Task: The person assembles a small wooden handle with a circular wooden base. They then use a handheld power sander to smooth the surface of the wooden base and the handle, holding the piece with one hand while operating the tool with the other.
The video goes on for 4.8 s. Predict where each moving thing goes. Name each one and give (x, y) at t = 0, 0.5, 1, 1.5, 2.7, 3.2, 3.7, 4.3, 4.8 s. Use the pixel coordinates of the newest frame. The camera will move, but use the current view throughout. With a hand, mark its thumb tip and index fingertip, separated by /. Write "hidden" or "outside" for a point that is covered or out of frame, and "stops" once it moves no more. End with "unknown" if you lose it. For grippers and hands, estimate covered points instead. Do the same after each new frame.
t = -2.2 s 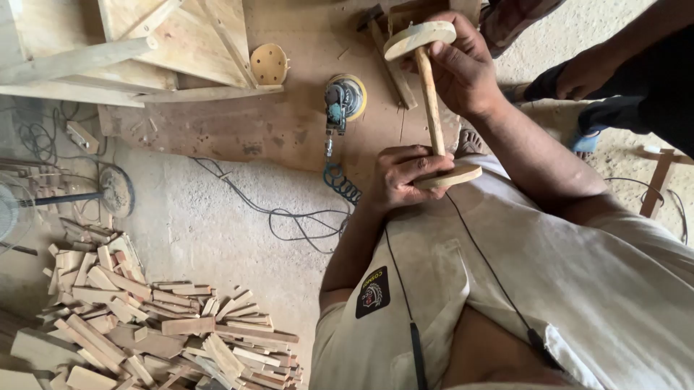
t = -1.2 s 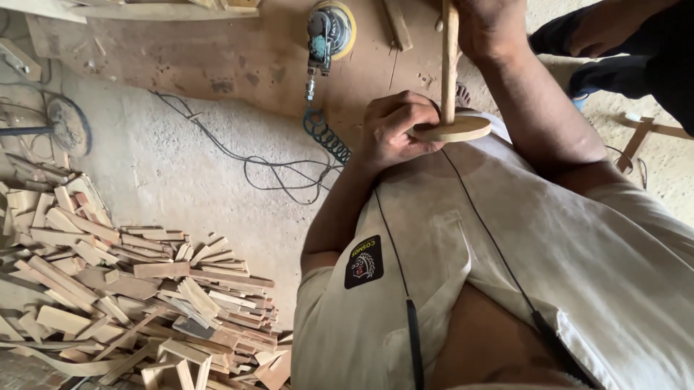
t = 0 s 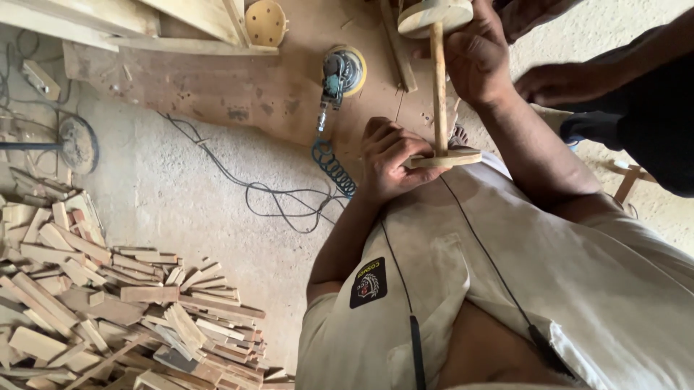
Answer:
pale round wooden disc: (446, 159) (447, 157) (437, 146) (413, 163) (391, 143) (392, 110) (390, 110) (395, 117) (391, 139)
round wooden disc: (435, 17) (462, 22) (441, 63) (419, 134) (408, 123) hidden hidden hidden hidden
wooden dowel handle: (439, 89) (453, 94) (438, 99) (419, 141) (408, 130) hidden hidden hidden hidden
left hand: (449, 163)/(429, 151) (455, 161)/(431, 147) (436, 150)/(426, 131) (411, 164)/(404, 156) (393, 148)/(388, 143) (398, 126)/(380, 100) (394, 124)/(380, 99) (387, 121)/(383, 104) (390, 138)/(383, 134)
right hand: (461, 38)/outside (483, 37)/(469, 8) (454, 65)/(448, 56) (424, 137)/(424, 123) (425, 137)/(423, 114) (461, 168)/(452, 147) (479, 186)/(471, 167) (403, 137)/(398, 124) (414, 145)/(411, 144)

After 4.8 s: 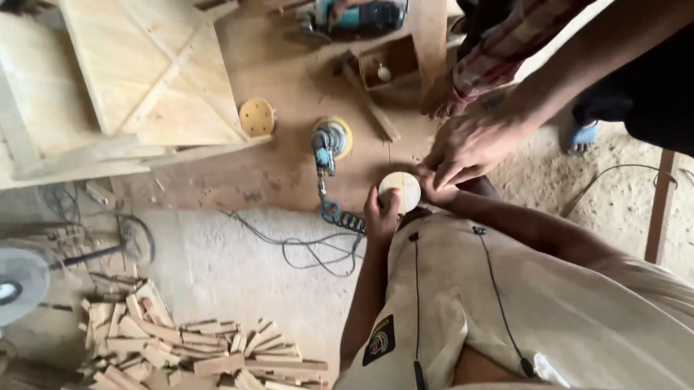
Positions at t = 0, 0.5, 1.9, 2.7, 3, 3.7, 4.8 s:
pale round wooden disc: (399, 192) (404, 184) (403, 181) (405, 177) (408, 175) stops
left hand: (398, 192)/(390, 188) (403, 180)/(397, 177) (401, 179)/(393, 179) (404, 177)/(398, 174) (406, 175)/(399, 172) (405, 173)/(398, 170) (387, 171)/(372, 158)
right hand: (427, 182)/(423, 182) (417, 173)/(404, 163) (424, 176)/(409, 159) (431, 172)/(417, 162) (437, 159)/(416, 163) (431, 154)/(408, 166) (408, 169)/(411, 162)

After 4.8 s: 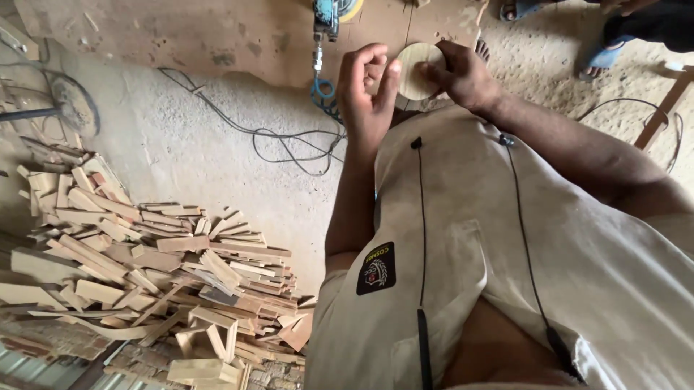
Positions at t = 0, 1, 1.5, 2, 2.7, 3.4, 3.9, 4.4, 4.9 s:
pale round wooden disc: (420, 70) (414, 70) (416, 71) (410, 78) (418, 89) (418, 83) (421, 83) (414, 83) (444, 74)
left hand: (399, 62)/(381, 42) (409, 57)/(397, 44) (413, 59)/(379, 25) (412, 68)/(397, 37) (421, 83)/(418, 80) (415, 79)/(412, 74) (415, 79)/(406, 63) (407, 77)/(395, 59) (388, 78)/(384, 64)
right hand: (420, 67)/(423, 60) (416, 68)/(414, 59) (422, 68)/(421, 47) (431, 85)/(415, 83) (421, 90)/(417, 83) (421, 82)/(417, 75) (423, 82)/(420, 50) (421, 79)/(415, 69) (438, 80)/(435, 72)

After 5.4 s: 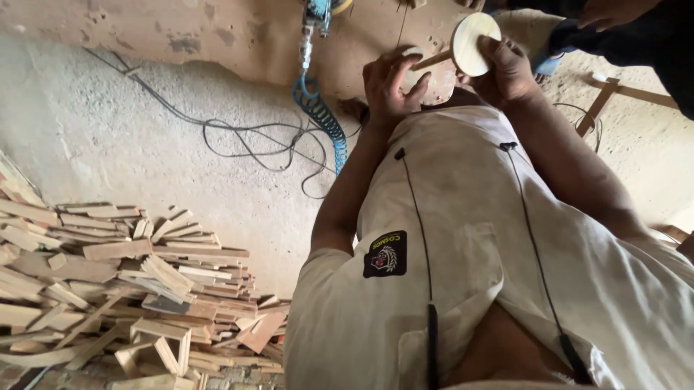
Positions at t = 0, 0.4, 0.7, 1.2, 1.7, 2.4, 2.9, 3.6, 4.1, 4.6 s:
pale round wooden disc: (476, 44) (460, 56) (451, 60) (454, 58) (453, 57) (435, 53) (527, 40) (551, 38) (597, 52) (585, 54)
wooden dowel handle: (432, 61) (426, 78) (420, 81) (420, 76) (415, 72) (402, 67) (471, 48) (538, 38) (438, 100) (547, 80)
left hand: (427, 74)/(416, 57) (437, 80)/(431, 57) (431, 80)/(429, 71) (425, 81)/(424, 63) (420, 98)/(406, 55) (411, 85)/(399, 53) (435, 57)/(445, 28) (493, 57)/(533, 25) (448, 128)/(447, 78) (580, 75)/(579, 52)
right hand: (488, 44)/(467, 43) (471, 50)/(455, 45) (462, 54)/(444, 48) (464, 53)/(446, 48) (462, 51)/(444, 44) (443, 48)/(427, 42) (535, 36)/(504, 41) (604, 2)/(540, 9) (659, 3)/outside outside

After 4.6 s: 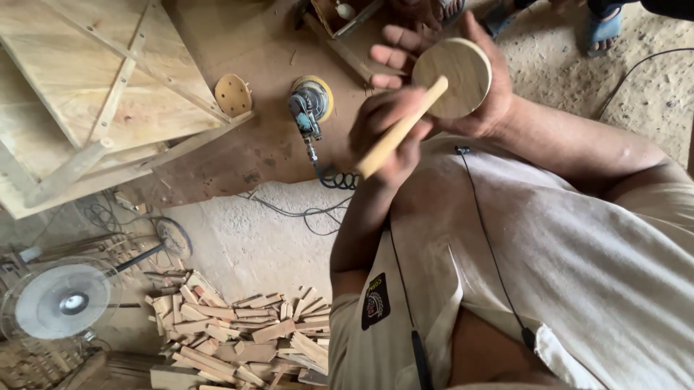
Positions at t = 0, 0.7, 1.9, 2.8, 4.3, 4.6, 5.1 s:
pale round wooden disc: (452, 78) (445, 76) (433, 54) (434, 52) (440, 63) (443, 71) (447, 74)
wooden dowel handle: (403, 127) (402, 95) (386, 40) (388, 41) (404, 65) (411, 60) (409, 66)
left hand: (428, 111)/(416, 97) (436, 82)/(422, 71) (418, 48)/(406, 37) (420, 49)/(406, 38) (430, 63)/(414, 45) (433, 65)/(417, 47) (437, 72)/(419, 52)
right hand: (476, 6)/(396, 38) (463, 8)/(379, 37) outside/(405, 4) (444, 3)/(390, 24) (447, 18)/(402, 21) (454, 20)/(408, 28) (457, 26)/(411, 31)

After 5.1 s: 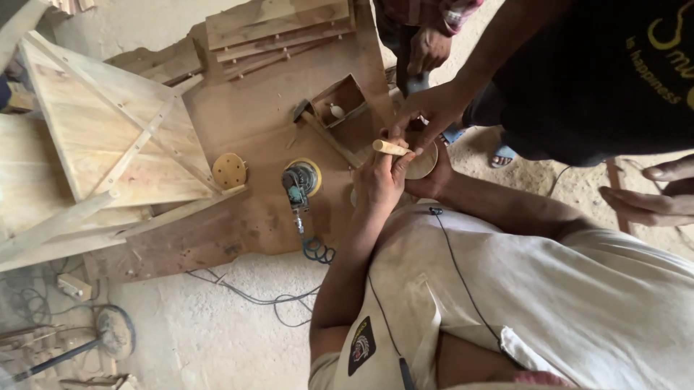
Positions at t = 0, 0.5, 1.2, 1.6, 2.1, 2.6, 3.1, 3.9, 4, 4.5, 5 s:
pale round wooden disc: (421, 159) (419, 164) (393, 166) (392, 163) (402, 149) (399, 144) (399, 146) (391, 143) (388, 143) (379, 166) (380, 192)
wooden dowel handle: (394, 148) (395, 149) (356, 154) (352, 165) (368, 182) (382, 185) (388, 189) (397, 185) (396, 184) (374, 183) (373, 202)
left hand: (414, 154)/(401, 140) (411, 159)/(401, 149) (378, 161)/(373, 156) (373, 169)/(369, 160) (394, 169)/(380, 157) (398, 166)/(386, 156) (404, 170)/(391, 160) (401, 163)/(391, 158) (402, 163)/(390, 158) (383, 175)/(374, 169) (379, 196)/(372, 190)
right hand: (427, 128)/(394, 128) (422, 136)/(404, 137) (402, 136)/(378, 148) (394, 136)/(367, 139) (419, 119)/(394, 138) (426, 139)/(391, 134) (408, 156)/(401, 134) (424, 177)/(410, 133) (425, 182)/(405, 129) (394, 164)/(389, 152) (391, 196)/(386, 184)

